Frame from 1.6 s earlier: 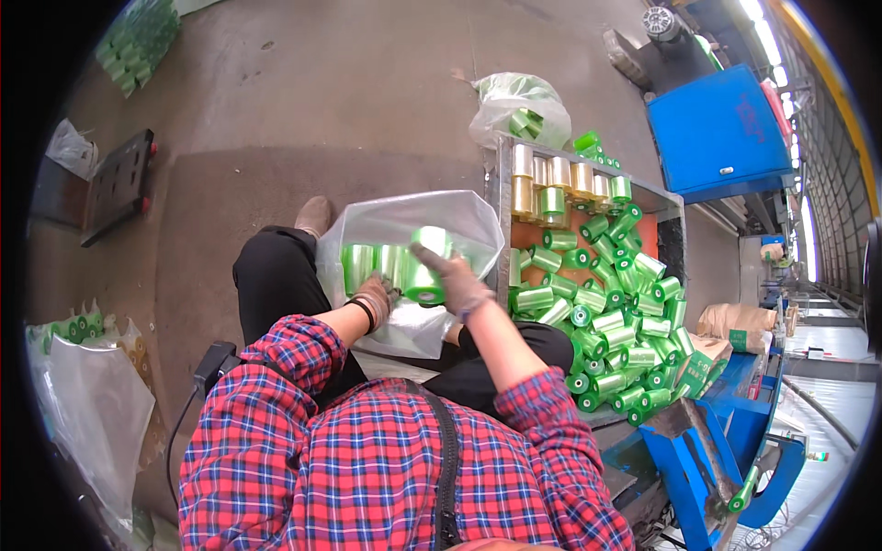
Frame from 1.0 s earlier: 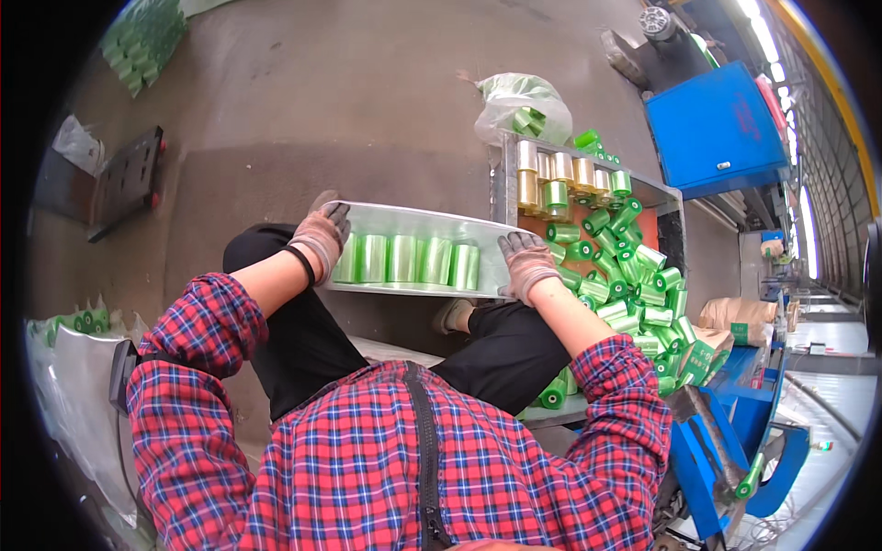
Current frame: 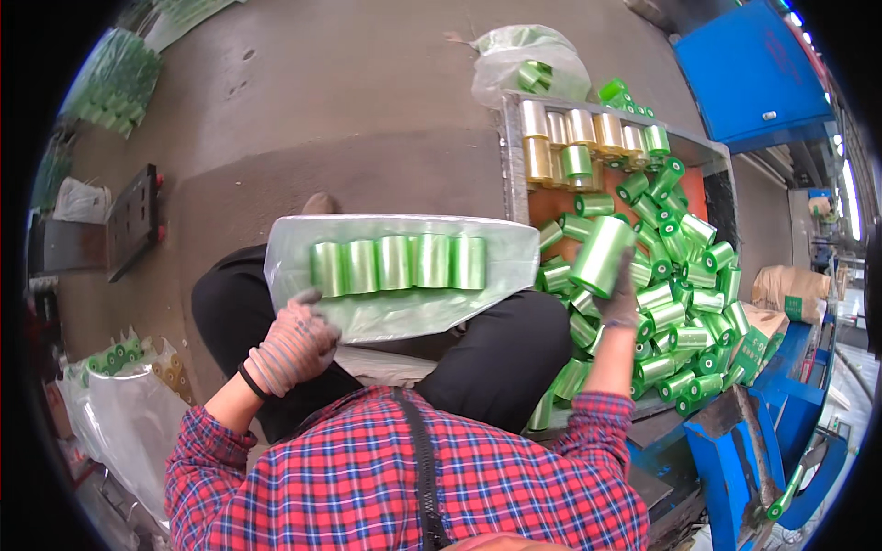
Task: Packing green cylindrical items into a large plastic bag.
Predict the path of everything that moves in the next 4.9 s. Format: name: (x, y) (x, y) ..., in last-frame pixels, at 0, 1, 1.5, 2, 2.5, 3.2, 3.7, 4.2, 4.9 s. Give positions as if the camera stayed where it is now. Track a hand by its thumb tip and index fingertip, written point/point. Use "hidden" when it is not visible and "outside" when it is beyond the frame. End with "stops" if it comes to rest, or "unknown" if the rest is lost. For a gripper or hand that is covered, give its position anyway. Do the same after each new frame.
green film roll: (602, 256) (341, 267) stops
green film roll: hidden (600, 256) (577, 242) (392, 260) (382, 264) (382, 264) (384, 265) (386, 267) (374, 265)
green film roll: hidden hidden hidden (587, 289) (502, 283) (456, 264) stops
green film roll: hidden hidden hidden hidden hidden (575, 227) (559, 250) (457, 256) (411, 263)
left hand: (327, 352)/(324, 345) (283, 250)/(286, 210) (542, 230)/(531, 157) (414, 285)/(397, 242) (430, 309)/(417, 300) (400, 337)/(388, 318) (377, 303)/(390, 247) (376, 303)/(384, 250) (291, 255)/(289, 231)
right hand: (632, 252)/(598, 236) (605, 233)/(611, 242) (590, 237)/(591, 225) (588, 287)/(598, 289) (525, 276)/(515, 262) (567, 209)/(578, 220) (558, 242)/(562, 243) (464, 247)/(481, 221) (530, 254)/(541, 232)

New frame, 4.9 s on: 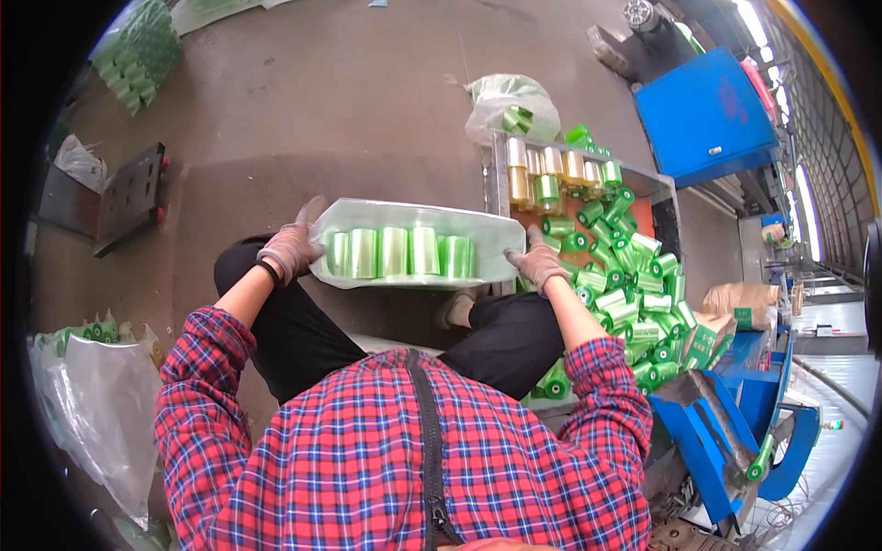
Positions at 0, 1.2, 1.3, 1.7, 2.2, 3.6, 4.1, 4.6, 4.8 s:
large clear plastic bag: (413, 245) (412, 238) (406, 242) (417, 237) (421, 265) (414, 236) (427, 236) (411, 239) (428, 241)
green film roll: hidden hidden hidden hidden hidden hidden (519, 306) (562, 302) (572, 256)
left hand: (323, 234)/(320, 217) (304, 200)/(306, 205) (277, 190)/(279, 200) (379, 232)/(366, 208) (423, 331)/(408, 328) (310, 246)/(326, 210) (339, 254)/(356, 236) (314, 302)/(317, 282) (320, 207)/(291, 163)
right hand: (512, 254)/(520, 238) (529, 231)/(529, 231) (540, 230)/(542, 240) (562, 220)/(553, 237) (524, 230)/(515, 237) (502, 255)/(495, 231) (514, 315)/(534, 308) (583, 302)/(562, 289) (587, 251)/(553, 232)

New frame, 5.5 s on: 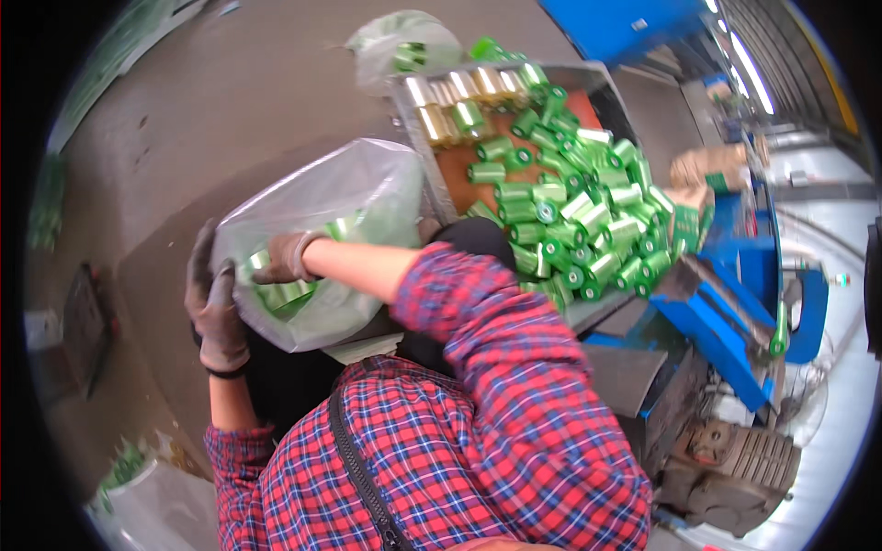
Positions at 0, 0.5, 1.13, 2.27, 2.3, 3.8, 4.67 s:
large clear plastic bag: (320, 241) (361, 218) (361, 241) (361, 241) (361, 241) (329, 245) (304, 259)
green film roll: hidden (497, 281) (567, 230) hidden hidden hidden hidden
left hand: (225, 268)/(210, 227) (217, 253)/(214, 222) (426, 342)/(407, 263) (169, 278)/(147, 237) (165, 290)/(145, 257) (382, 342)/(365, 338) (127, 323)/(127, 306)
right hand: (264, 259)/(282, 241) (490, 285)/(504, 279) (590, 225)/(554, 205) (503, 128)/(499, 134) (518, 150)/(518, 154) (293, 253)/(325, 223) (498, 278)/(500, 258)

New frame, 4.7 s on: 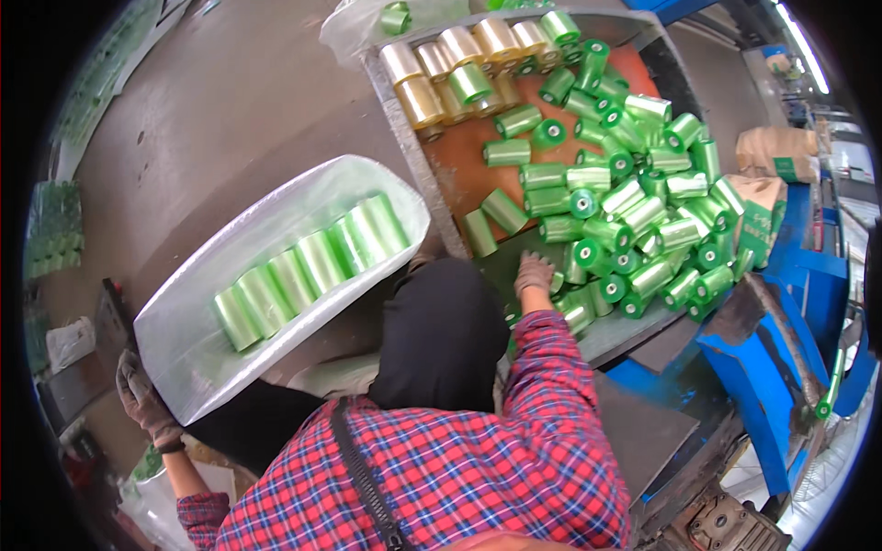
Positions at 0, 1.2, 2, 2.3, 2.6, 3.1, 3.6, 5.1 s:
large clear plastic bag: (283, 282) (257, 301) (257, 301) (257, 301) (298, 273) (280, 268) (272, 276) (274, 278)
green film roll: (543, 280) (287, 282) (287, 282) (287, 282) (287, 282) hidden hidden hidden
green film roll: hidden hidden (532, 215) (549, 264) (291, 275) (327, 247) stops
left hand: (124, 372)/(125, 354) (157, 386)/(142, 366) (149, 358)/(142, 340) (269, 401)/(240, 338) (343, 395)/(336, 385) (214, 362)/(188, 310) (145, 358)/(142, 344) (153, 375)/(142, 362)
right hand: (523, 278)/(528, 253) (449, 75)/(463, 67) (569, 207)/(521, 195) (625, 255)/(540, 204) (273, 263)/(307, 214) (361, 184)/(376, 154) (478, 252)/(496, 235) (455, 130)/(460, 137)

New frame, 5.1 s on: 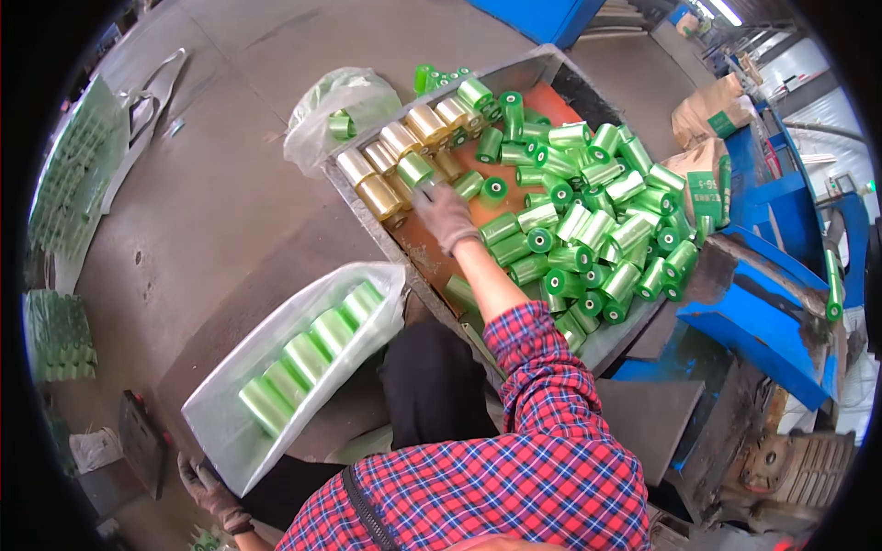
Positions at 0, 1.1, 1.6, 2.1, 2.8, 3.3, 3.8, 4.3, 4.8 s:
large clear plastic bag: (292, 369) (293, 400) (293, 376) (293, 376) (313, 358) (292, 362) (315, 335) (331, 329) (318, 347)
green film roll: hidden (451, 252) (499, 385) (338, 311) (342, 320) (342, 320) (342, 320) hidden hidden
green film roll: (467, 186) (470, 205) (586, 276) (523, 397) hidden hidden hidden hidden hidden
green film roll: hidden hidden hidden hidden hidden (553, 336) (554, 313) (304, 354) (319, 349)
left hand: (193, 463)/(180, 453) (162, 444)/(150, 434) (424, 445)/(363, 339) (354, 300)/(335, 306) (264, 431)/(240, 392) (189, 455)/(179, 446) (305, 401)/(270, 344) (343, 419)/(334, 377) (265, 439)/(235, 391)
right hand: (414, 211)/(421, 216) (472, 217)/(458, 225) (592, 330)/(525, 261) (596, 392)/(528, 273) (381, 295)/(398, 265) (543, 336)/(555, 336) (572, 316)/(550, 314) (283, 343)/(303, 313) (355, 276)/(356, 258)

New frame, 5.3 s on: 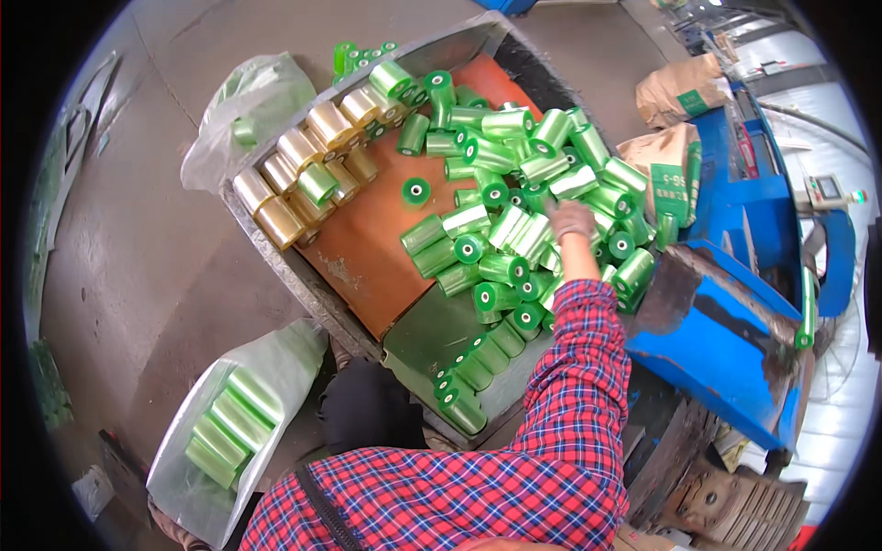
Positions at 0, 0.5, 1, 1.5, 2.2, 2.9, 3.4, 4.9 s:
large clear plastic bag: (232, 427) (226, 454) (235, 442) (237, 452) (256, 450) (270, 457) (274, 431) (222, 378)
green film roll: hidden hidden (428, 293) (338, 238) stops
green film roll: hidden hidden hidden (504, 226) (466, 213) (364, 158) (356, 162) (356, 162)
green film roll: hidden hidden hidden hidden hidden hidden (375, 258) (199, 467)
left hand: (158, 496)/(149, 491) (139, 490)/(135, 485) (144, 490)/(141, 484) (141, 482)/(141, 478) (147, 485)/(147, 482) (151, 498)/(152, 496) (157, 487)/(154, 484) (172, 481)/(155, 459)
right hand: (549, 198)/(562, 214) (548, 226)/(559, 232) (459, 278)/(470, 268) (522, 260)/(532, 267) (465, 244)/(452, 234) (370, 165)/(392, 161) (378, 269)/(389, 239) (208, 383)/(208, 369)

